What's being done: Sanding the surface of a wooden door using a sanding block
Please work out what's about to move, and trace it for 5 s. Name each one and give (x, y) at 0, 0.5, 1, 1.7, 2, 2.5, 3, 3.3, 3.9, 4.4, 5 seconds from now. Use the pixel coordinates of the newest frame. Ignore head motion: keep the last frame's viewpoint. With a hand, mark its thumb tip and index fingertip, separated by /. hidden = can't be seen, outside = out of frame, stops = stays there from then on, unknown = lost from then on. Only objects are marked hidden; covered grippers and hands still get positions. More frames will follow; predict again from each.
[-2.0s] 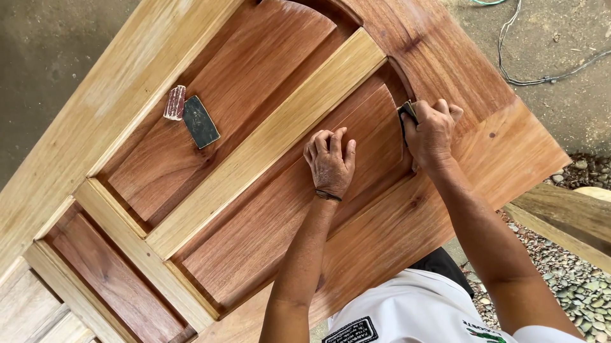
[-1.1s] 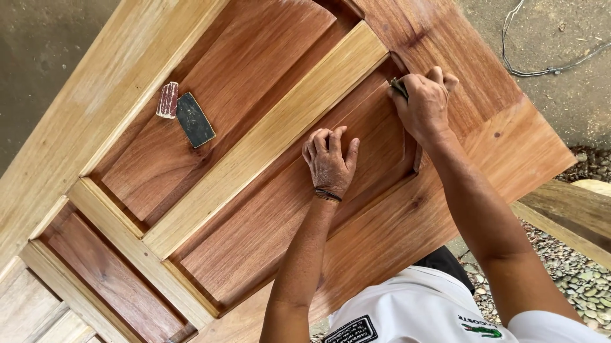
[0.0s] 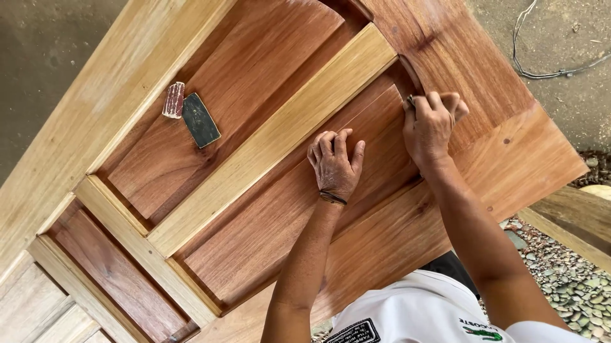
small dark folded sandpaper block: (411, 103) (404, 73) (401, 69) (380, 86) (371, 92) (333, 115) (263, 188) (295, 164) (178, 264) (174, 269) (180, 264)
left hand: (362, 141)/(349, 132) (360, 142)/(349, 133) (358, 142)/(347, 133) (350, 150)/(338, 133) (278, 205)/(257, 199) (249, 243)/(224, 244) (239, 261)/(217, 262) (228, 293)/(205, 299) (214, 311)/(198, 315) stops
right hand: (406, 102)/(414, 110) (402, 75)/(405, 81) (397, 66)/(403, 70) (380, 89)/(379, 78) (368, 89)/(368, 86) (330, 119)/(333, 120) (257, 184)/(259, 190) (288, 161)/(289, 162) (175, 262)/(172, 264) (167, 264)/(166, 267) (176, 262)/(172, 261)

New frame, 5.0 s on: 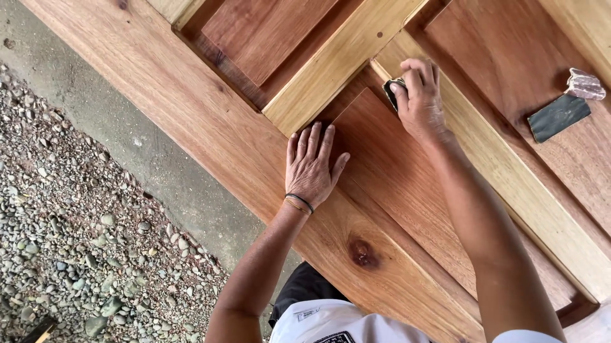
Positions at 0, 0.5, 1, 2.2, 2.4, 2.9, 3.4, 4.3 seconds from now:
small dark folded sandpaper block: (393, 91) (390, 91) (417, 125) (539, 241) (550, 252) (566, 252) (445, 136) (567, 264)
left hand: (348, 153)/(331, 126) (353, 156)/(333, 128) (352, 159)/(335, 129) (391, 184)/(371, 156) (388, 182)/(369, 156) (407, 189)/(380, 159) (379, 176)/(358, 147) (387, 181)/(368, 156)
right hand: (395, 84)/(404, 83) (391, 82)/(397, 85) (421, 119)/(426, 119) (551, 235)/(552, 239) (548, 244)/(561, 240) (570, 246)/(575, 246) (442, 130)/(459, 131) (572, 260)/(578, 256)

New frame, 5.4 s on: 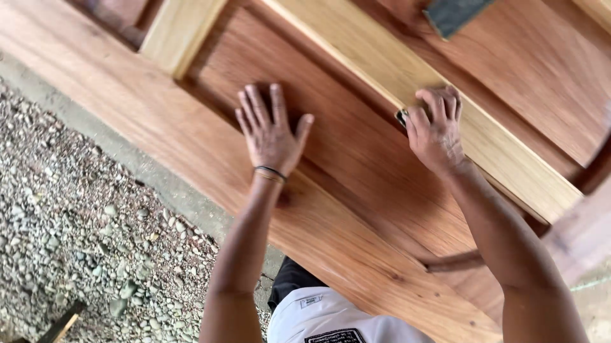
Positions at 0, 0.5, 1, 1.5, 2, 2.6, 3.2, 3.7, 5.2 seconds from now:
small dark folded sandpaper block: (404, 118) outside (250, 6) (246, 5) (419, 143) (502, 205) (508, 215) (544, 201) (497, 189)
left hand: (310, 118)/(274, 87) (298, 112)/(264, 81) (293, 117)/(265, 84) (297, 118)/(270, 84) (308, 123)/(278, 88) (320, 125)/(289, 89) (319, 121)/(293, 91) (320, 120)/(294, 92) (316, 123)/(287, 93)
right hand: (405, 113)/(413, 111) outside (248, 4)/outside (250, 5)/outside (423, 143)/(417, 134) (505, 194)/(507, 192) (515, 216)/(517, 215) (541, 207)/(549, 194) (498, 187)/(497, 184)

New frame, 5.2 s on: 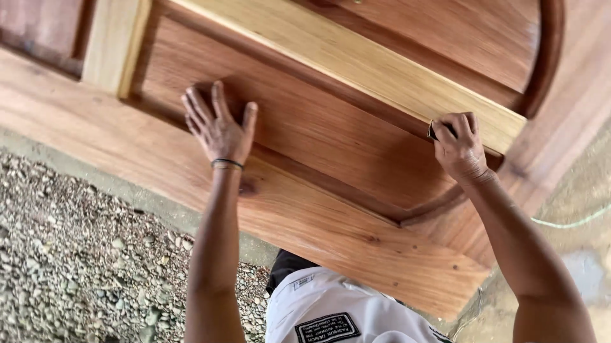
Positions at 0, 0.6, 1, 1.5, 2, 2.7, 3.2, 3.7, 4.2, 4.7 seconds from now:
small dark folded sandpaper block: (437, 131) (214, 22) (179, 10) (463, 147) (454, 138) (484, 152) (464, 141) (379, 101) (182, 2) (328, 86)
left hand: (253, 107)/(216, 84) (236, 106)/(207, 81) (240, 105)/(201, 79) (242, 101)/(213, 81) (242, 98)/(218, 83) (243, 97)/(219, 83) (243, 97)/(219, 82) (239, 99)/(211, 82) (233, 107)/(197, 76) (125, 64)/(90, 34)
right hand: (439, 129)/(435, 126) (217, 23)/(216, 21) (188, 6)/(186, 5) (457, 143)/(459, 137) (455, 147)/(456, 138) (475, 150)/(489, 141) (456, 144)/(470, 136) (373, 100)/(385, 95) (177, 6)/outside (336, 87)/(329, 81)

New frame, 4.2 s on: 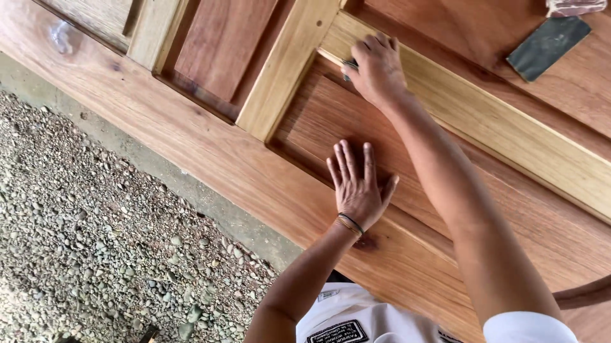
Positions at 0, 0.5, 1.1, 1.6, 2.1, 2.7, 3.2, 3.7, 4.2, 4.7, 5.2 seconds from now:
small dark folded sandpaper block: (350, 69) (488, 162) (505, 173) (533, 189) outside (587, 229) (510, 183) (329, 80) (429, 131) (476, 166) (546, 209)
left hand: (397, 176)/(368, 144) (292, 121)/(267, 93) (300, 125)/(282, 101) (460, 158)/(438, 116) (595, 257)/(597, 232) (499, 178)/(488, 165) (381, 103)/(366, 95) (281, 85)/(264, 58) (287, 78)/(269, 54) (303, 83)/(287, 63) (382, 108)/(368, 88)
right hand: (343, 71)/(355, 60) (497, 164)/(491, 157) (508, 171)/(505, 172) (544, 198)/(538, 194) outside (588, 237)/(592, 228) (505, 189)/(510, 180) (336, 87)/(332, 80) (444, 124)/(445, 136) (478, 166)/(481, 155) (552, 217)/(563, 207)

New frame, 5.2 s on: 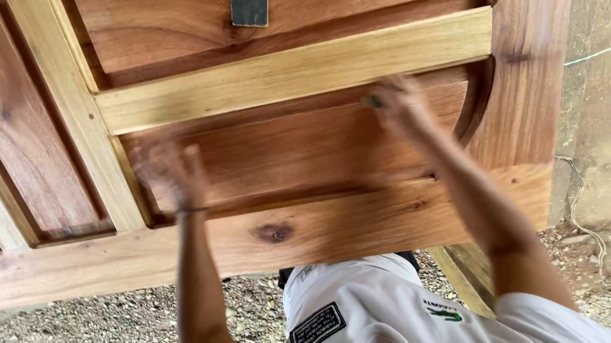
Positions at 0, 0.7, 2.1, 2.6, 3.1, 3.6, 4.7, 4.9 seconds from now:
small dark folded sandpaper block: (373, 100) (358, 103) (235, 130) (272, 123) (431, 87) (227, 130) (126, 184) (115, 149)
left hand: (186, 139)/(159, 137) (151, 143)/(142, 148) (69, 188)/(47, 181) (187, 153)/(172, 138) (276, 145)/(267, 120) (154, 162)/(140, 141) (30, 157)/(3, 148) (29, 156)/(1, 147)
right hand: (382, 102)/(382, 89) (361, 105)/(354, 101) (235, 134)/(228, 124) (274, 125)/(264, 120) (429, 93)/(425, 81) (234, 134)/(223, 125) (131, 182)/(122, 180) (121, 151)/(113, 150)

